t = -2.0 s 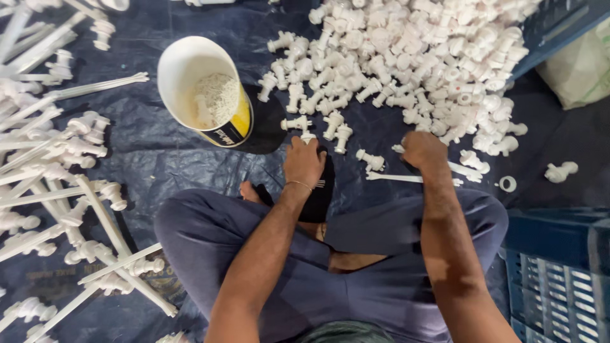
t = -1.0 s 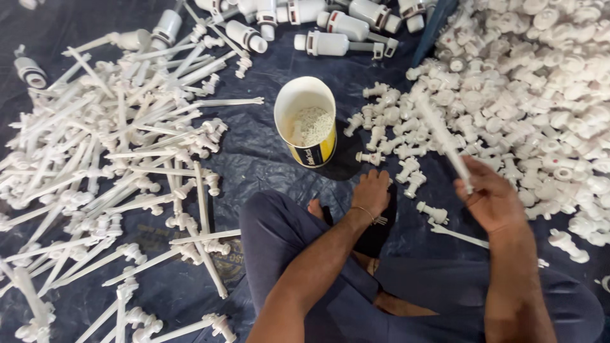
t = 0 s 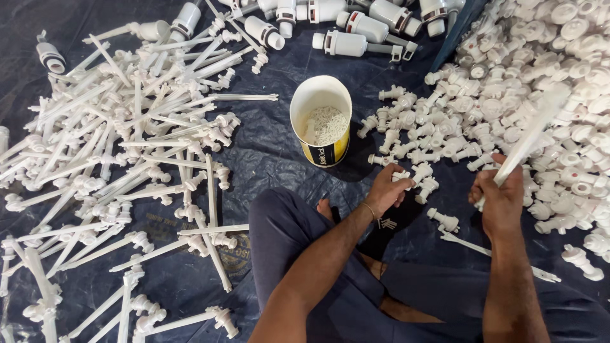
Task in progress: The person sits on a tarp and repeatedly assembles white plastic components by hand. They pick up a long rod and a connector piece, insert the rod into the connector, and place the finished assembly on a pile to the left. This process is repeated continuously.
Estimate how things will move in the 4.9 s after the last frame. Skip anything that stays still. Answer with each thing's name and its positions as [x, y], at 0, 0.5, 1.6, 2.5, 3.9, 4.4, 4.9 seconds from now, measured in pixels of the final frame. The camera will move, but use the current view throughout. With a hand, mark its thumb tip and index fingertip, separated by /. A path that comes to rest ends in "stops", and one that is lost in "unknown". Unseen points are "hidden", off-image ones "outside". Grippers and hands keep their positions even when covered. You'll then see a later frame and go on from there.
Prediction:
long white plastic rod: [521, 148] [457, 175] [483, 221] [442, 183] [462, 194] [479, 196] [474, 225]
white plastic connector: [401, 177] [401, 173] [416, 191] [398, 177] [416, 184] [415, 188] [417, 191]
left hand: [413, 182]/[407, 173] [412, 177]/[412, 169] [422, 195]/[424, 191] [405, 180]/[402, 174] [421, 192]/[418, 180] [421, 197]/[422, 184] [433, 201]/[417, 186]
right hand: [481, 175]/[494, 160] [449, 179]/[457, 164] [416, 198]/[439, 196] [397, 225]/[394, 218] [424, 190]/[429, 188] [424, 193]/[434, 186] [418, 197]/[426, 191]

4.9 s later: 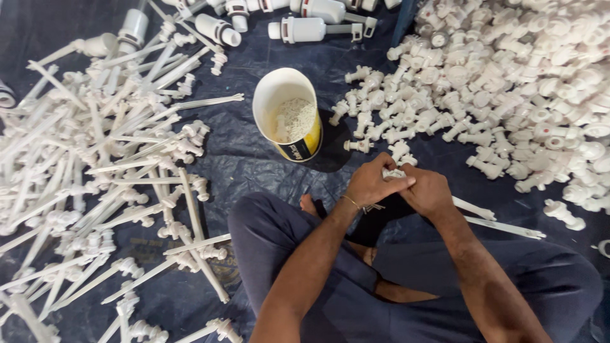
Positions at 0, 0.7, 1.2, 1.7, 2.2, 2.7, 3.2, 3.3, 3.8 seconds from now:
long white plastic rod: [452, 200] [434, 182] [438, 149] hidden hidden hidden hidden hidden hidden
white plastic connector: [393, 174] [391, 166] [431, 193] hidden hidden hidden hidden hidden hidden
long white plastic rod: [494, 225] [494, 225] [494, 225] [494, 225] [494, 225] [481, 221] [468, 155] [467, 152] [449, 179]
white plastic connector: [407, 169] [407, 169] [407, 169] [407, 169] [383, 165] [364, 159] [383, 168] [388, 172] [389, 175]
white plastic connector: [399, 151] [399, 151] [399, 151] [399, 151] [425, 166] [426, 158] stops
left hand: [408, 183]/[392, 169] [386, 158]/[377, 157] [368, 143]/[362, 144] [377, 152]/[371, 153] [391, 163]/[388, 163] [377, 159]/[372, 150] [399, 171]/[399, 170] [402, 175]/[402, 176] [403, 177]/[399, 177]
right hand: [394, 180]/[402, 172] [399, 182]/[411, 170] [433, 160]/[429, 149] [406, 188]/[417, 157] [413, 183]/[424, 155] [447, 209]/[448, 200] [492, 144]/[525, 137] [491, 143]/[524, 136] [414, 179]/[412, 162]

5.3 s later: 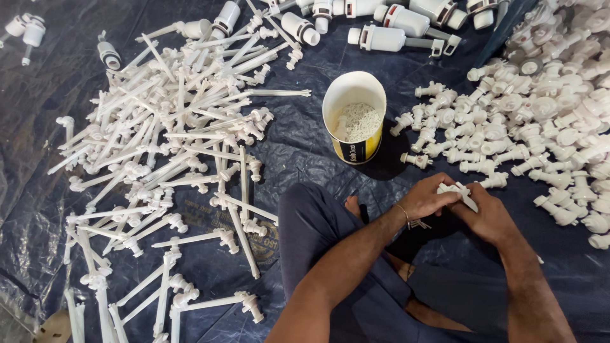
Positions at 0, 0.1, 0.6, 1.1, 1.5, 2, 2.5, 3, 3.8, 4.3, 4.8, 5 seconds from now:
long white plastic rod: [491, 219] [504, 226] [519, 234] [516, 230] [514, 214] [491, 181] [473, 178] [489, 184] [506, 187] [501, 182] [503, 193] [509, 224]
white plastic connector: [448, 190] [450, 192] [448, 193] [448, 192] [445, 187] [433, 175] [429, 173] [435, 177] [443, 182] [444, 187] [441, 188] [450, 197]
left hand: [460, 196]/[455, 190] [464, 199]/[458, 192] [459, 197]/[458, 198] [458, 197]/[458, 194] [457, 194]/[456, 186] [444, 180]/[440, 172] [440, 177]/[434, 169] [446, 182]/[441, 173] [452, 189]/[450, 179] [450, 198]/[452, 180] [454, 187]/[453, 189] [460, 193]/[455, 192]
right hand: [455, 203]/[463, 193] [453, 209]/[468, 197] [450, 203]/[473, 201] [448, 203]/[471, 199] [448, 198]/[469, 184] [459, 197]/[466, 190] [428, 229]/[427, 221] [461, 192]/[463, 184] [463, 183]/[466, 180] [455, 187]/[459, 186] [456, 197]/[467, 187] [455, 204]/[466, 189]

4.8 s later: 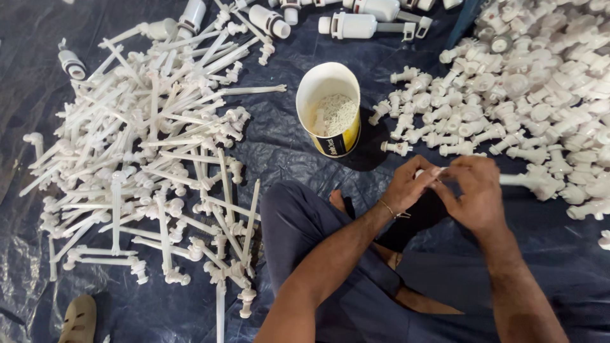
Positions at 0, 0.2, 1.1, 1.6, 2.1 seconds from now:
long white plastic rod: [484, 178] [493, 208] [490, 210] [514, 191] hidden
left hand: [437, 173]/[436, 175] [444, 179]/[439, 178] [449, 180]/[436, 170] [421, 149]/[408, 146] [437, 158]/[426, 151]
right hand: [439, 185]/[449, 174] [439, 190]/[449, 174] [435, 179]/[448, 193] [533, 166]/[526, 159] [456, 177]/[458, 172]

